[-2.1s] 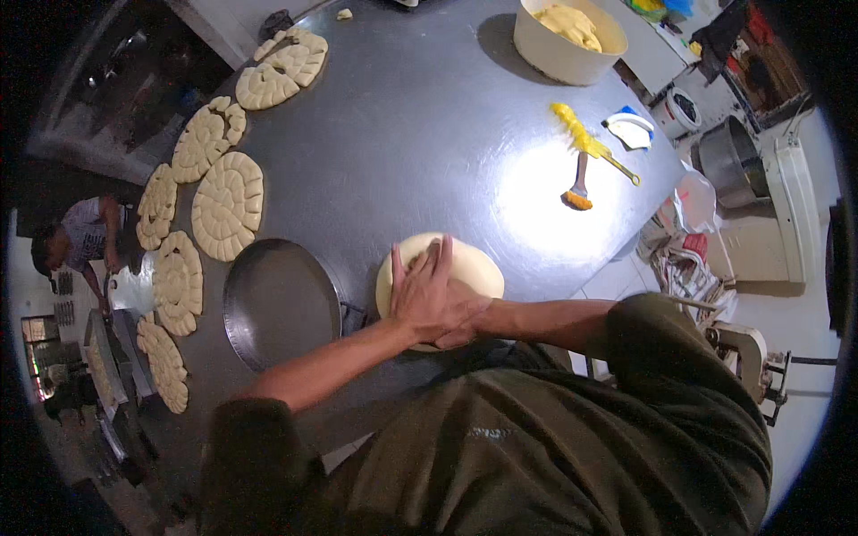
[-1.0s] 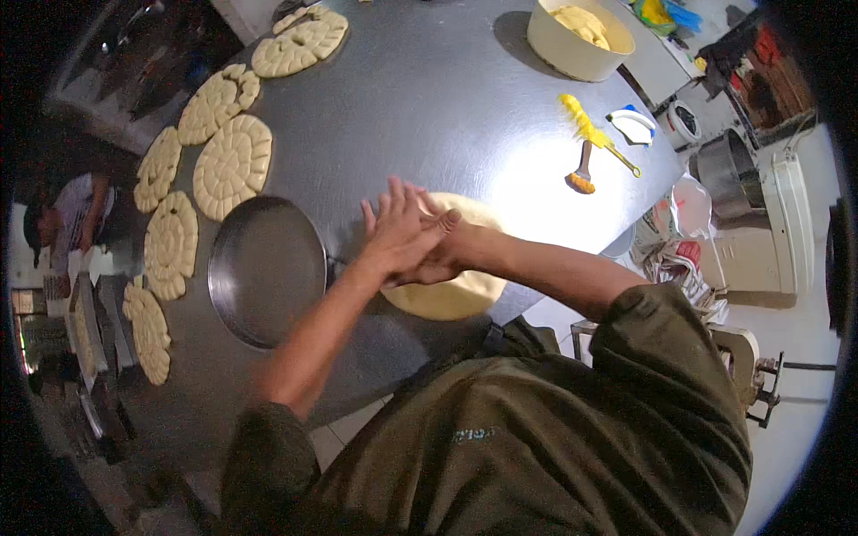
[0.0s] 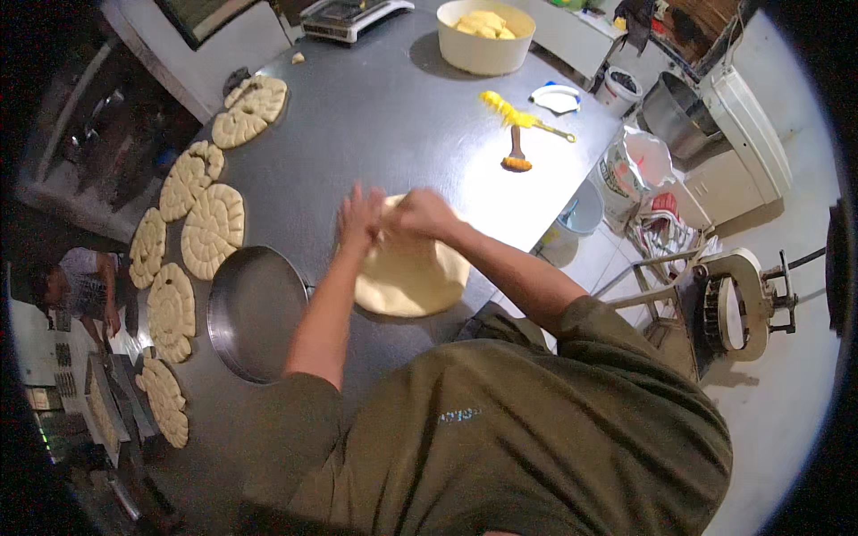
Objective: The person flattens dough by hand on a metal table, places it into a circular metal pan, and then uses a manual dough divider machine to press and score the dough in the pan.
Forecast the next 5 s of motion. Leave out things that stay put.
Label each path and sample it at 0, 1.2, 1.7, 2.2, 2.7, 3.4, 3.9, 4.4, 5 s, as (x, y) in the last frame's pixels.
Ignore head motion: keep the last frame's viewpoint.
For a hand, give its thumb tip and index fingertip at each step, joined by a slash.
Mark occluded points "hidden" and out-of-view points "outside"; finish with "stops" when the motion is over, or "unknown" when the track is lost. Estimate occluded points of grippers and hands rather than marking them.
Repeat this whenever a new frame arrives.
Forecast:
large smooth round of dough: (408, 261) (423, 259) (423, 246) (418, 245) (414, 247) (420, 247) (496, 234) (459, 244) (291, 332)
round metal pan with handle: (259, 314) (259, 314) (259, 314) (259, 314) (259, 314) (259, 314) (259, 314) (271, 323) (275, 336)
left hand: (382, 208)/(365, 190) (439, 251)/(402, 208) (411, 225)/(377, 195) (370, 237)/(340, 224) (495, 338)/(472, 272) (419, 260)/(414, 247) (551, 276)/(537, 252) (274, 376)/(240, 371) (254, 373)/(242, 359)
right hand: (385, 232)/(406, 204) (421, 252)/(409, 210) (397, 209)/(401, 170) (419, 246)/(438, 207) (364, 279)/(369, 227) (407, 214)/(411, 182) (499, 205)/(476, 215) (473, 213)/(468, 199) (285, 353)/(259, 327)

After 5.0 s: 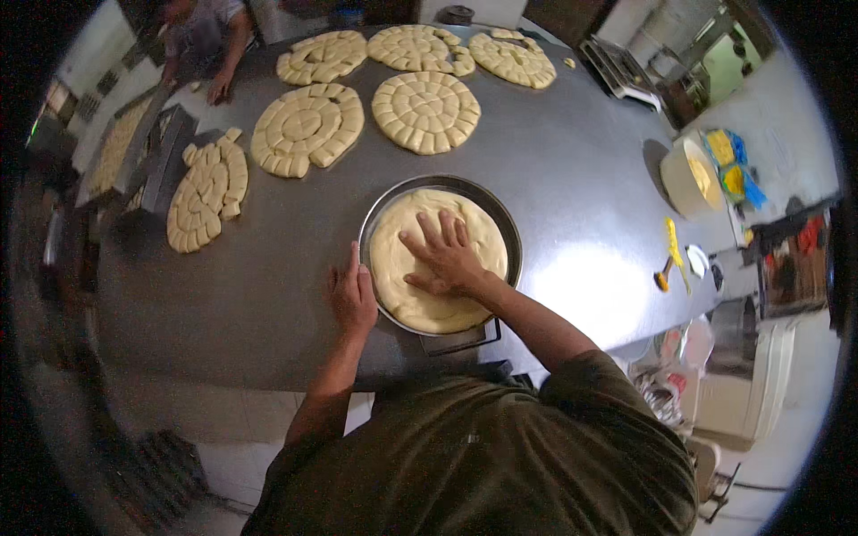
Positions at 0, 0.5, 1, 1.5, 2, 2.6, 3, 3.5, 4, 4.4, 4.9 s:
large smooth round of dough: (438, 261) (436, 257) (443, 248) (442, 241) (441, 244) (451, 257) (443, 261) (437, 261) (450, 257) stops
round metal pan with handle: (440, 256) (437, 251) (453, 249) (453, 249) (453, 249) (453, 249) (453, 249) (453, 249) (457, 258) (461, 265) (454, 261)
left hand: (364, 266)/(355, 242) (371, 269)/(352, 242) (445, 291)/(418, 236) (474, 309)/(475, 252) (509, 337)/(497, 271) (529, 343)/(504, 276) (525, 353)/(511, 293) (434, 266)/(405, 235) (369, 263)/(354, 235) (376, 270)/(369, 248) (377, 272)/(370, 252)
right hand: (414, 273)/(406, 231) (383, 259)/(384, 222) (429, 187)/(444, 168) (462, 202)/(472, 189) (451, 209)/(481, 205) (417, 248)/(423, 213) (389, 272)/(381, 237) (426, 211)/(423, 197) (477, 212)/(475, 210) (394, 295)/(390, 253) (398, 302)/(393, 263)

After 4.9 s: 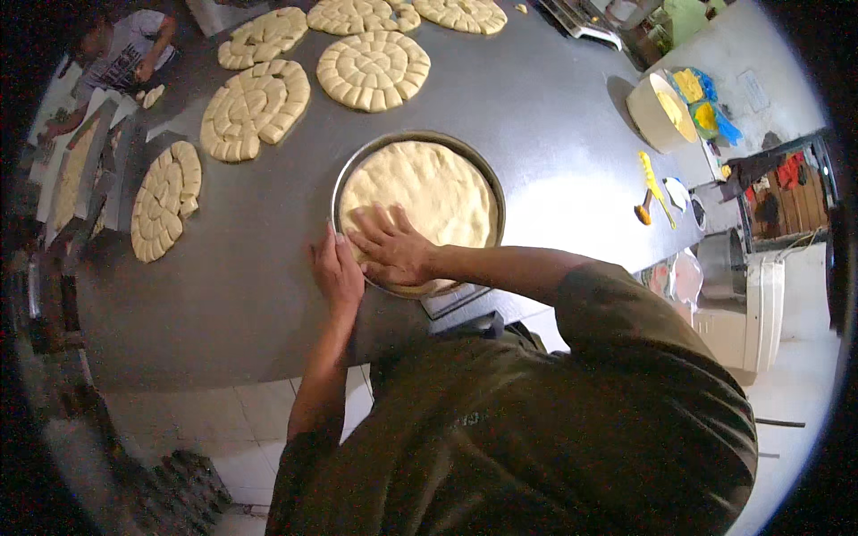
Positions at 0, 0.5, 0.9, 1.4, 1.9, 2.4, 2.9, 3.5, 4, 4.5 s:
large smooth round of dough: (418, 214) (424, 214) (446, 216) (462, 206) (466, 203) (580, 362) (636, 448) (653, 417) hidden hidden
round metal pan with handle: (418, 214) (432, 211) (458, 214) (497, 195) (507, 203) (603, 376) (647, 457) (665, 424) (678, 428) (678, 428)
left hand: (343, 239)/(334, 220) (349, 236)/(340, 217) (370, 264)/(349, 245) (373, 254)/(346, 236) (396, 272)/(367, 239) (398, 255)/(378, 216) (530, 275)/(564, 238) (531, 271)/(562, 232) (675, 371)/(677, 366) (733, 417)/(739, 403)
right hand: (369, 267)/(359, 227) (361, 208)/(363, 180) (423, 230)/(460, 198) (485, 262)/(485, 257) (520, 241)/(520, 244) (571, 412)/(567, 412) (619, 462)/(616, 461) (648, 449)/(634, 438) (656, 431)/(633, 422) (731, 465)/(728, 462)

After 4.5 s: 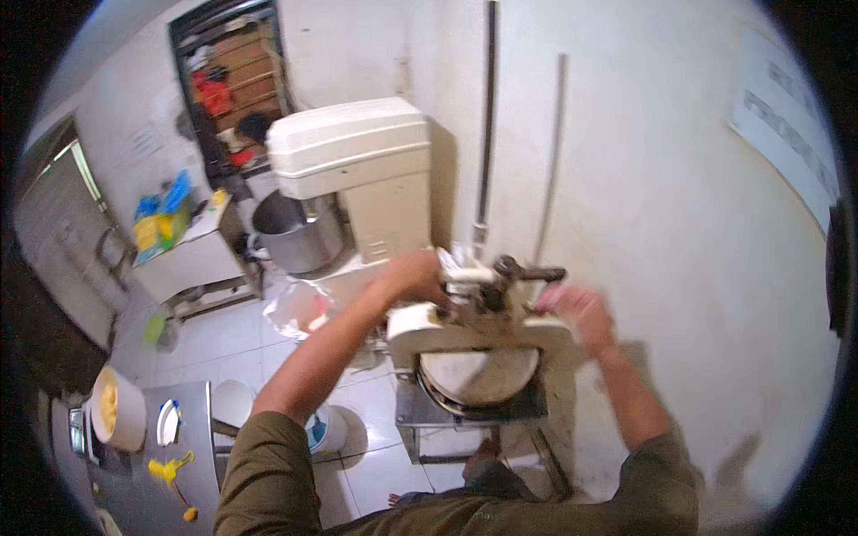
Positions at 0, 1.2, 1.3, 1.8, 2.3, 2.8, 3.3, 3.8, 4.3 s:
long dark metal lever of the dough divider: (488, 114) (597, 309) (608, 374) (568, 343) (590, 331) (497, 137) (492, 151) (481, 170) (481, 170)
white swivel locking handle of the dough divider: (459, 275) (423, 256) (459, 258) (459, 258) (459, 258) (482, 260) (469, 277) (455, 265) (430, 251)
left hand: (443, 313)/(421, 287) (461, 217)/(447, 221) (586, 272)/(570, 271) (668, 435)/(630, 436) (558, 378)/(585, 317) (475, 235)/(455, 250) (449, 300)/(432, 278) (443, 292)/(428, 273) (426, 457)/(411, 430)

